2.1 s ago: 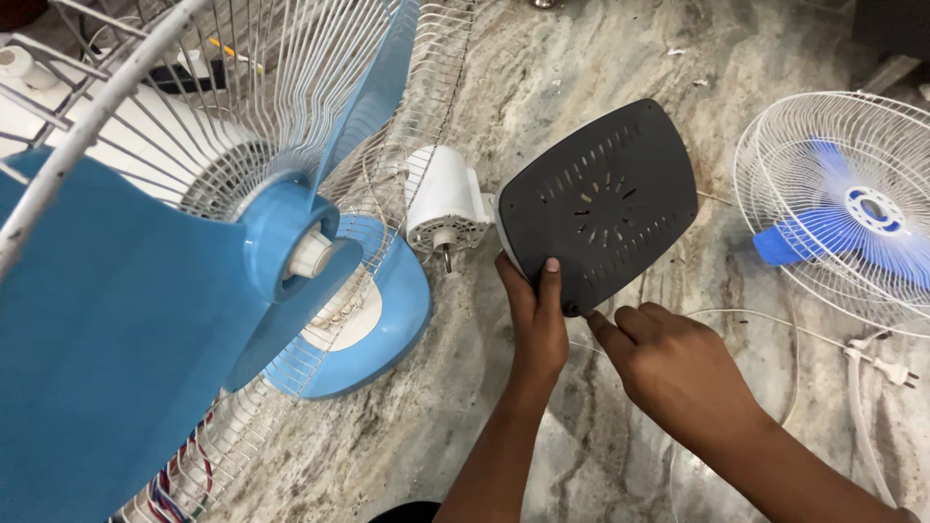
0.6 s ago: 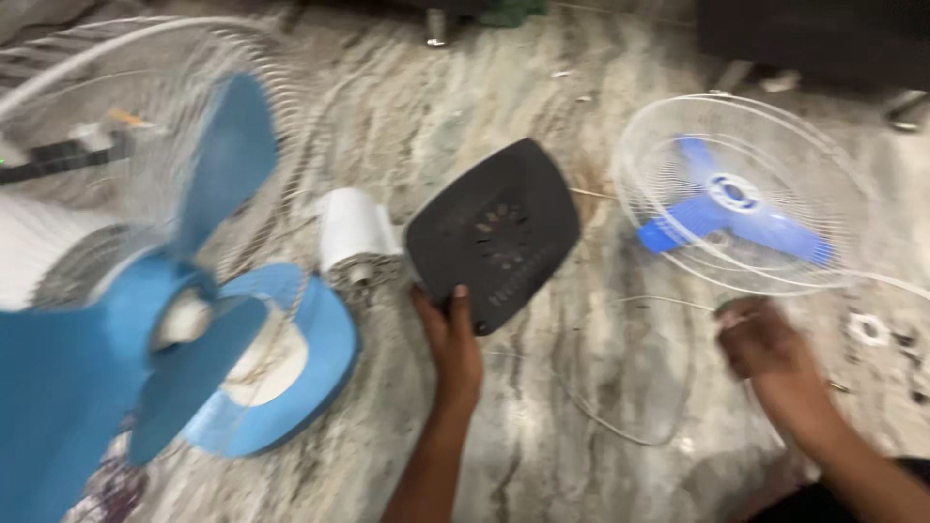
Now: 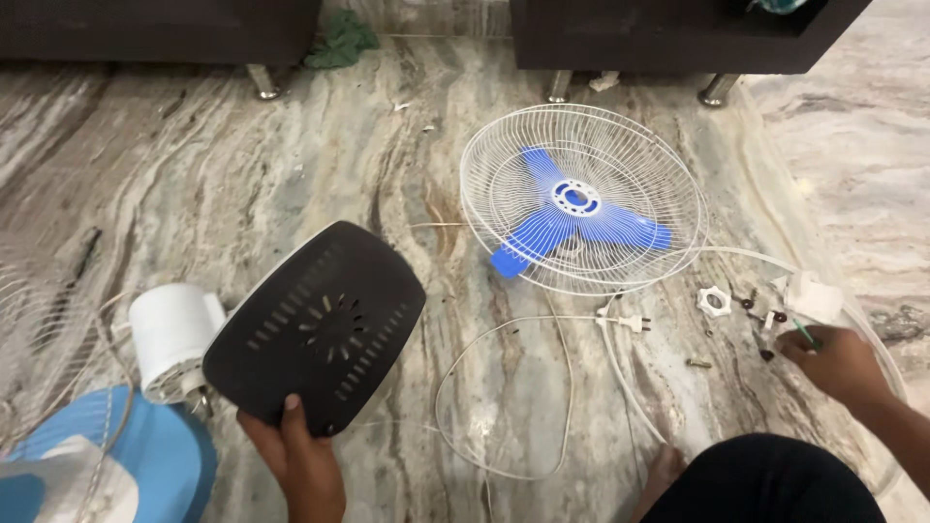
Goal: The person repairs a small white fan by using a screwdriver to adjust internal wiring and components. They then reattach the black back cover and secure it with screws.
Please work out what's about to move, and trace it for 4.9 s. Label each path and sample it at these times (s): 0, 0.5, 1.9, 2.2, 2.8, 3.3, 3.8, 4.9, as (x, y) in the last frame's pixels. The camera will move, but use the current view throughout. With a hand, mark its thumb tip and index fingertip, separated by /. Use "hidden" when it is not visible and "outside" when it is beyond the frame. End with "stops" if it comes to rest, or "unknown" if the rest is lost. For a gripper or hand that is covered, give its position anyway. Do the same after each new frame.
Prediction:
white fan base with black cover: (315, 328) (321, 334) (344, 328) (356, 319) (389, 313) (395, 314) (386, 318) (377, 318)
green-handled screwdriver: (806, 337) (820, 319) (435, 327) (434, 326) (422, 324) (420, 330) (404, 356) (407, 337)
black rubber foot with screw: (780, 317) (789, 317) (380, 348) (384, 341) (369, 349) (365, 349) (355, 361) (370, 365)
left hand: (295, 398)/(256, 378) (306, 396)/(251, 372) (278, 392)/(253, 362) (306, 390)/(275, 360) (342, 393)/(311, 367) (358, 397)/(329, 367) (342, 396)/(318, 370) (332, 395)/(311, 369)
right hand: (779, 344)/(787, 340) (793, 321)/(800, 310) (387, 363)/(390, 343) (387, 358)/(391, 331) (374, 364)/(374, 344) (372, 362)/(375, 346) (364, 374)/(356, 344) (365, 375)/(370, 359)

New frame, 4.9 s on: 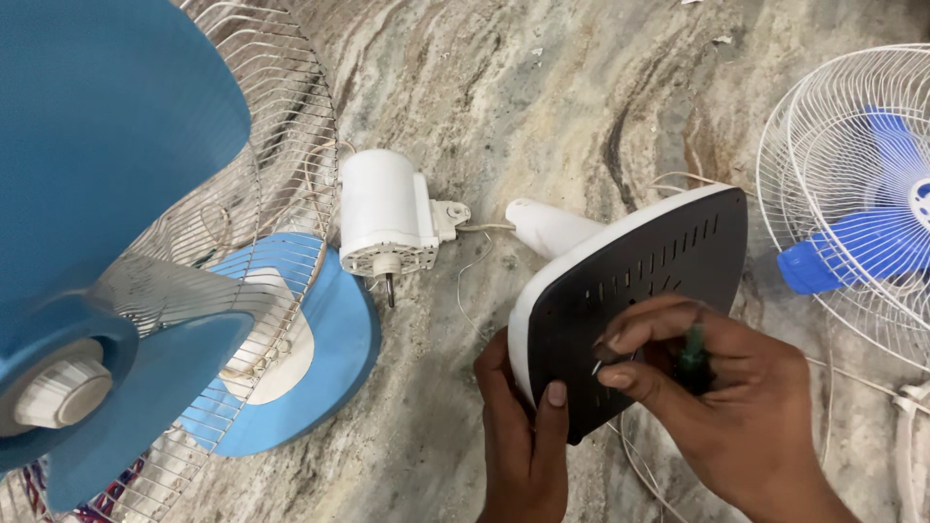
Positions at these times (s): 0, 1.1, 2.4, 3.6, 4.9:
green-handled screwdriver: (693, 349) (704, 390) (674, 391) (637, 357) (607, 326)
black rubber foot with screw: (604, 354) (609, 338) (599, 325) (534, 298) (552, 294)
left hand: (552, 376)/(521, 326) (577, 392)/(541, 332) (582, 388)/(543, 322) (539, 364)/(508, 311) (551, 362)/(516, 308)
right hand: (611, 373)/(624, 355) (626, 349)/(632, 341) (609, 348)/(617, 330) (636, 375)/(626, 326) (645, 371)/(627, 325)

